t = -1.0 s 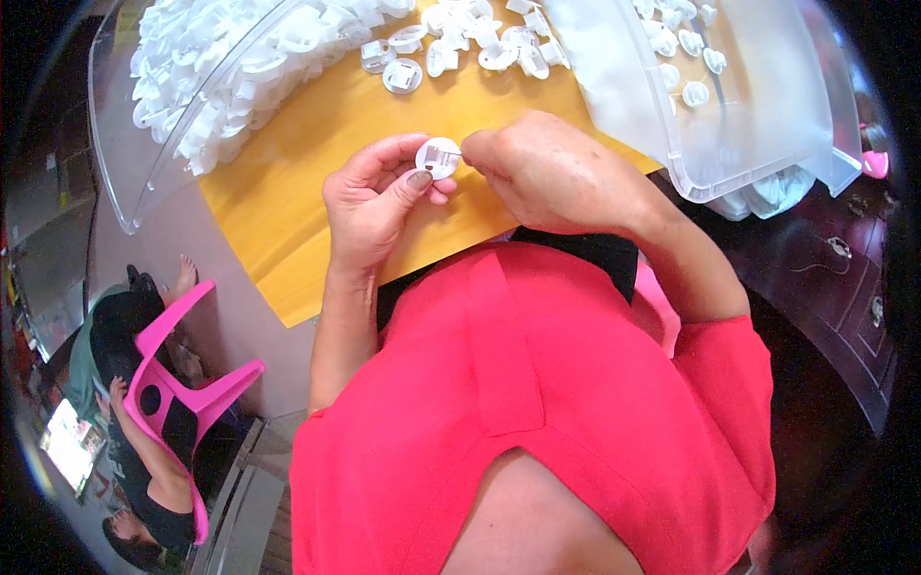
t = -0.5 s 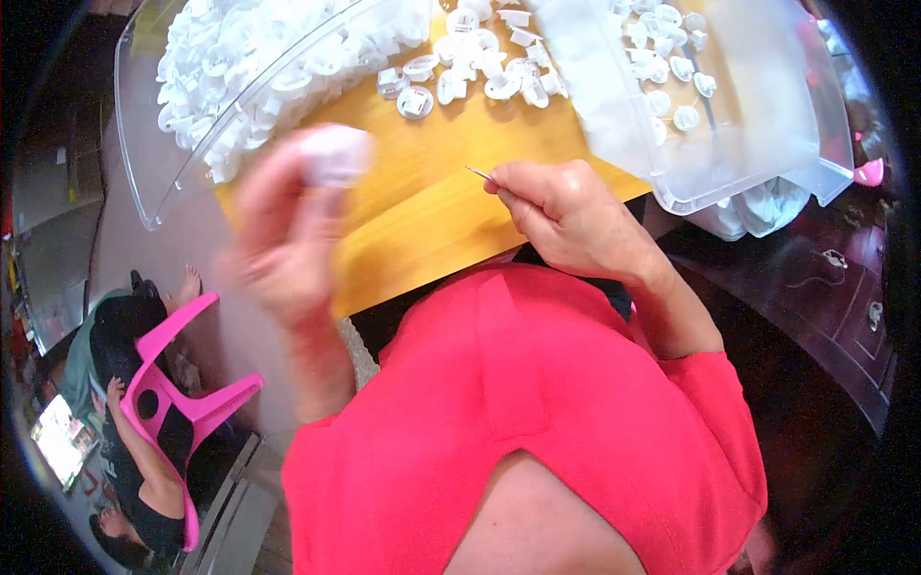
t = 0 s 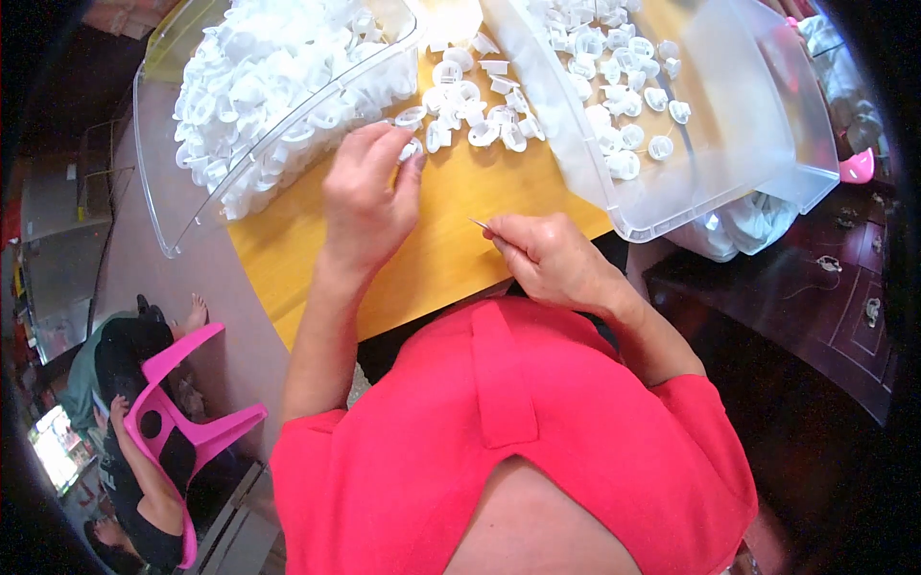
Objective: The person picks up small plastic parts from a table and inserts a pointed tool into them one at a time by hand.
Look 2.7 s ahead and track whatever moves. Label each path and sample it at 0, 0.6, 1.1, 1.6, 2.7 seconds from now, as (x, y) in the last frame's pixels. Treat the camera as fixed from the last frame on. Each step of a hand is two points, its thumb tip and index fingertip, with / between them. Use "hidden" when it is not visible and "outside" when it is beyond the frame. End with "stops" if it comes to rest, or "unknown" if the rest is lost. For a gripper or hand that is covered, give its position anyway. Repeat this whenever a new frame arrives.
round white plastic part: (410, 149) (436, 216) (426, 228) (425, 236) (430, 240)
thin pointed metal tool: (486, 227) (457, 192) (448, 226) (447, 243) (451, 246)
left hand: (407, 156)/(406, 136) (406, 215)/(421, 198) (411, 239)/(416, 208) (409, 245)/(417, 214) (418, 248)/(423, 222)
right hand: (502, 242)/(495, 237) (459, 218)/(452, 204) (479, 249)/(454, 222) (476, 269)/(452, 235) (497, 261)/(452, 235)

